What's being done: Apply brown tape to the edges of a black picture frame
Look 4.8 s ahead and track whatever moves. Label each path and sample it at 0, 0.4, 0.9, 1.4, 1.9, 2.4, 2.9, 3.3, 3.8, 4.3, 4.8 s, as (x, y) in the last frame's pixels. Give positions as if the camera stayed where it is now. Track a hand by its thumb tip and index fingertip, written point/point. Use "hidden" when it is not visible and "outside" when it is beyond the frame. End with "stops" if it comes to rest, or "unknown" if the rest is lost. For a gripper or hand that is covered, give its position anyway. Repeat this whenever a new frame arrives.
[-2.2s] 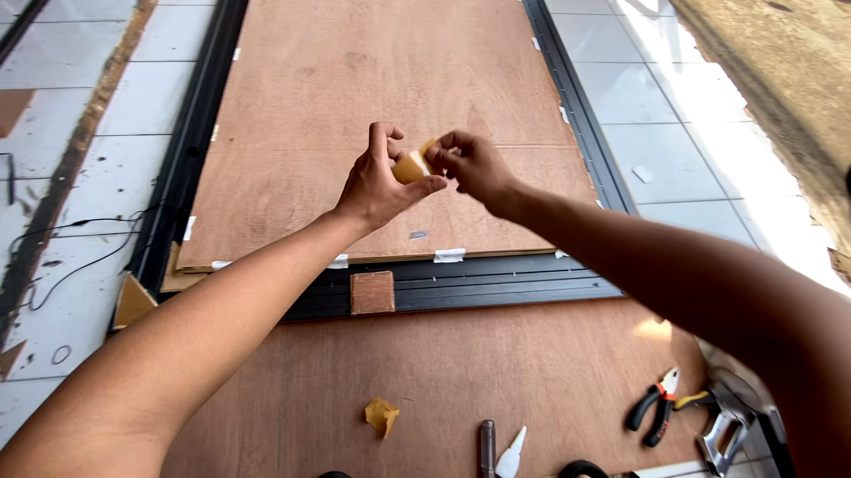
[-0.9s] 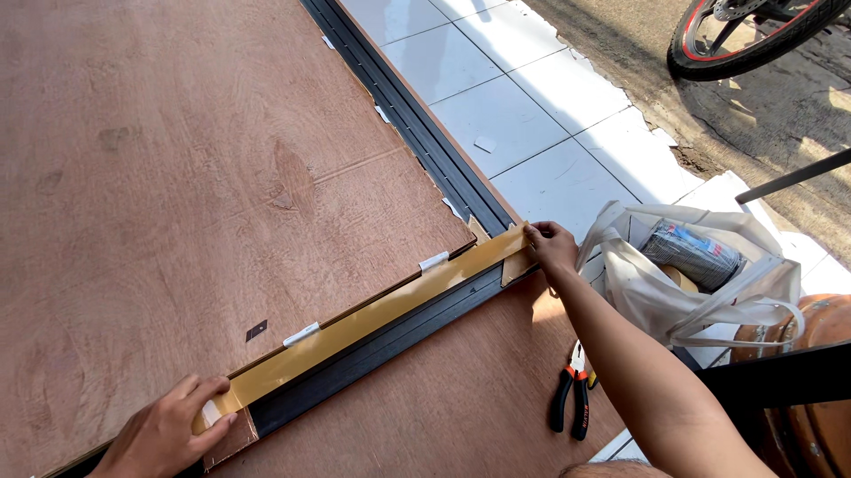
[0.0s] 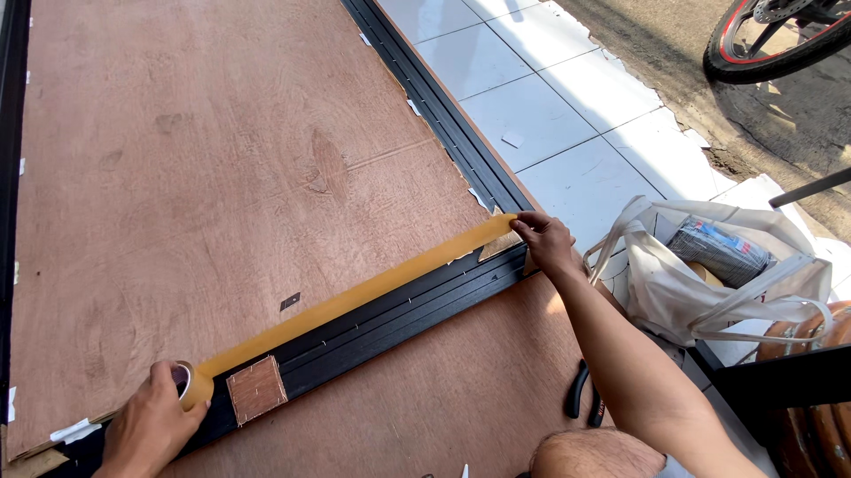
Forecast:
brown tape roll: (187, 385) (161, 375) (213, 383) (209, 382) (206, 384) (201, 390) (204, 388) (230, 384) hidden hidden hidden
white bag of supplies: (711, 272) (711, 272) (711, 272) (711, 272) (711, 272) (711, 272) (711, 272) (711, 272) (689, 268) (693, 276) (669, 263)
left hand: (208, 403)/(174, 379) (192, 390)/(155, 345) (247, 398)/(225, 346) (242, 400)/(223, 351) (239, 407)/(221, 354) (234, 414)/(215, 359) (234, 412)/(222, 360) (260, 407)/(221, 357) (496, 340)/(503, 299) (488, 326)/(503, 288) (437, 321)/(450, 280)
right hand: (513, 221)/(513, 217) (513, 220)/(511, 219) (524, 226)/(527, 224) (513, 217)/(515, 217) (508, 214)/(506, 211) (496, 211)/(497, 209) (526, 218)/(490, 198) (593, 222)/(587, 207) (651, 318)/(647, 288) (708, 329)/(706, 302) (657, 305)/(666, 287)

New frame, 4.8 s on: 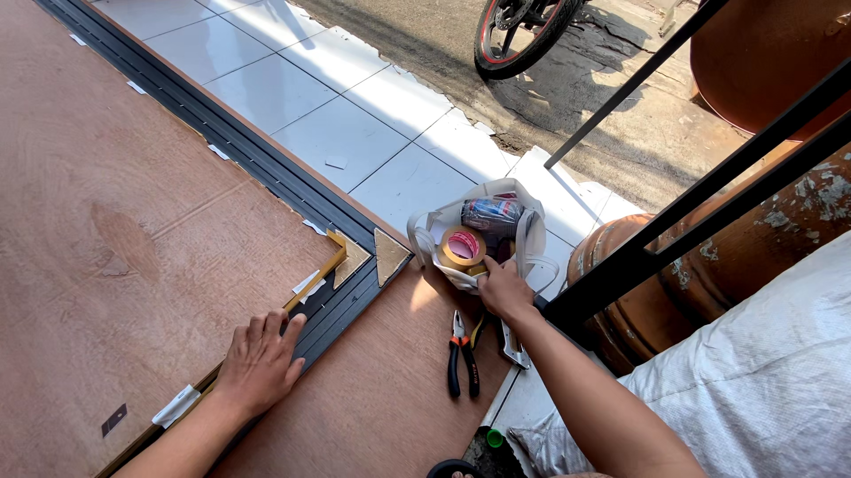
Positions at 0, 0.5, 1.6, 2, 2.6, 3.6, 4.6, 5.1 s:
white bag of supplies: (481, 236) (481, 244) (457, 239) stops
left hand: (302, 363)/(300, 318) (313, 357)/(312, 311) (264, 355)/(268, 306) outside unknown
right hand: (483, 274)/(487, 256) (494, 280)/(499, 284) (370, 277)/(371, 260) outside unknown

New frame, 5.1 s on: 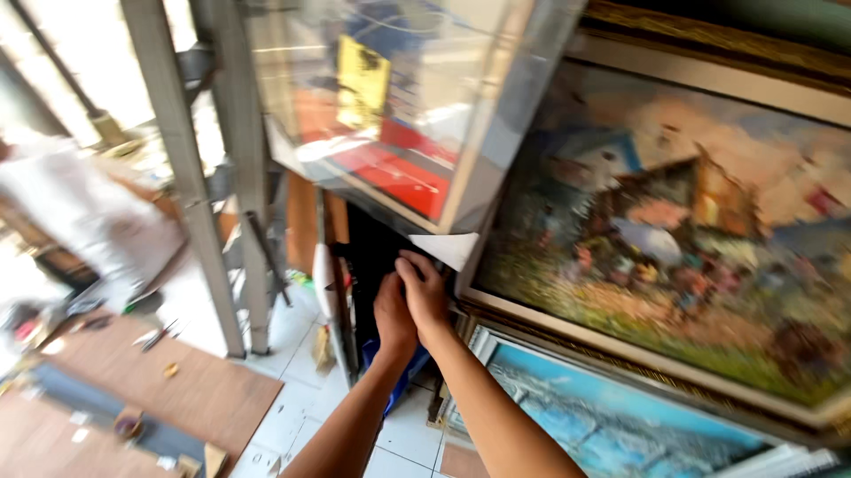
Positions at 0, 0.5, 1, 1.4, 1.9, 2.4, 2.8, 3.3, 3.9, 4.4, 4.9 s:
brown tape roll: (129, 425) (129, 425) (129, 425) (129, 425) (129, 425) (129, 425) (129, 425) (129, 425) (129, 425) (107, 441) (105, 442)
black cloth: hidden outside outside outside outside outside outside outside (16, 365) (46, 399) (44, 393)
left hand: (400, 292)/(399, 284) outside outside outside outside outside outside outside (55, 379)/(49, 393) (115, 427)/(113, 433) (113, 426)/(114, 432)
right hand: (401, 255)/(402, 249) (325, 457)/(305, 460) outside outside outside outside outside outside outside (51, 396)/(41, 401) (48, 389)/(41, 396)

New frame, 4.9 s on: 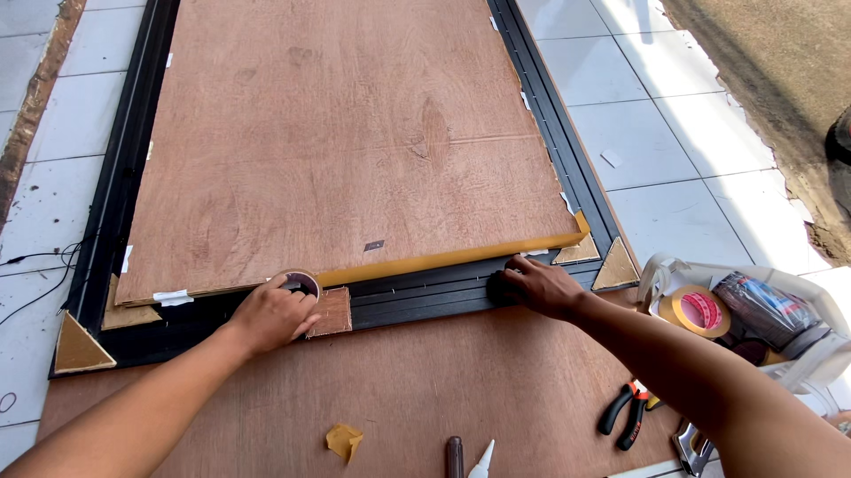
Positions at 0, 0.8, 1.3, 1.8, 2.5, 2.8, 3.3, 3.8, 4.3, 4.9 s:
brown tape roll: (298, 289) (304, 281) (299, 298) (306, 278) (300, 285) (302, 284) (297, 286) (299, 293) (293, 304) (74, 351)
black cloth: (507, 285) (435, 292) (402, 311) (585, 289) (399, 291) (564, 267) (407, 293) (501, 279) (464, 287) (436, 295)
left hand: (319, 317)/(303, 311) (331, 300)/(320, 303) (319, 326)/(309, 320) (329, 298)/(317, 304) (324, 303)/(313, 302) (323, 302)/(311, 302) (322, 314)/(311, 299) (312, 326)/(304, 312) (302, 338)/(286, 323) (61, 392)/(76, 362)
right hand: (511, 293)/(506, 279) (442, 296)/(431, 289) (409, 322)/(400, 322) (573, 259)/(575, 246) (411, 287)/(387, 280) (581, 258)/(562, 252) (427, 298)/(397, 276) (513, 280)/(495, 260) (475, 286)/(455, 271) (444, 300)/(431, 286)

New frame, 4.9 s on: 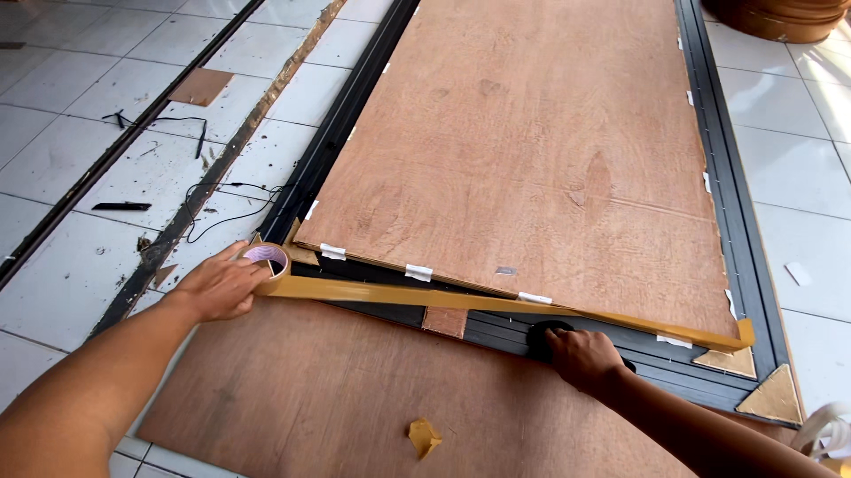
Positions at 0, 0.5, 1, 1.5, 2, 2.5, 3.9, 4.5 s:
brown tape roll: (266, 267) (232, 233) (246, 231) (248, 230) (239, 233) (237, 229) hidden (247, 247)
black cloth: (552, 343) (476, 350) (475, 351) (467, 323) (409, 281) (459, 307) (399, 300) (383, 288)
left hand: (250, 293)/(265, 276) (243, 248)/(233, 238) (261, 247)/(250, 242) (258, 242)/(254, 252) (256, 243)/(252, 241) (247, 241)/(226, 241) (260, 214)/(261, 212) (204, 195)/(203, 196)
right hand: (560, 351)/(549, 333) (434, 308)/(444, 317) (448, 315)/(449, 310) (455, 311)/(434, 288) (331, 262)/(331, 260) (441, 304)/(434, 287) (337, 291)/(333, 270) (307, 290)/(304, 263)

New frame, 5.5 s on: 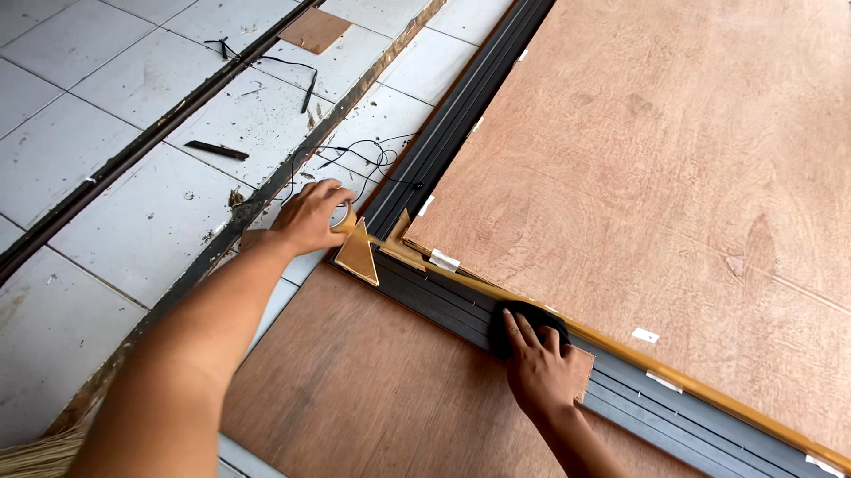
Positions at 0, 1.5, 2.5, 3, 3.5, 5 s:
brown tape roll: (338, 218) (337, 209) (337, 209) (337, 209) (337, 202) (336, 260)
black cloth: (527, 329) (556, 371) (588, 399) stops
small metal razor blade: (645, 336) (645, 336) hidden hidden (448, 275) (382, 244)
left hand: (349, 237)/(353, 199) (438, 234)/(438, 182) (468, 243)/(476, 222) (590, 363)/(612, 325) (390, 241)/(394, 198) (318, 287)/(344, 246)
right hand: (516, 356)/(507, 310) (580, 381)/(584, 351) (638, 336)/(634, 332) (649, 336)/(652, 334) (446, 283)/(445, 279) (384, 251)/(387, 254)

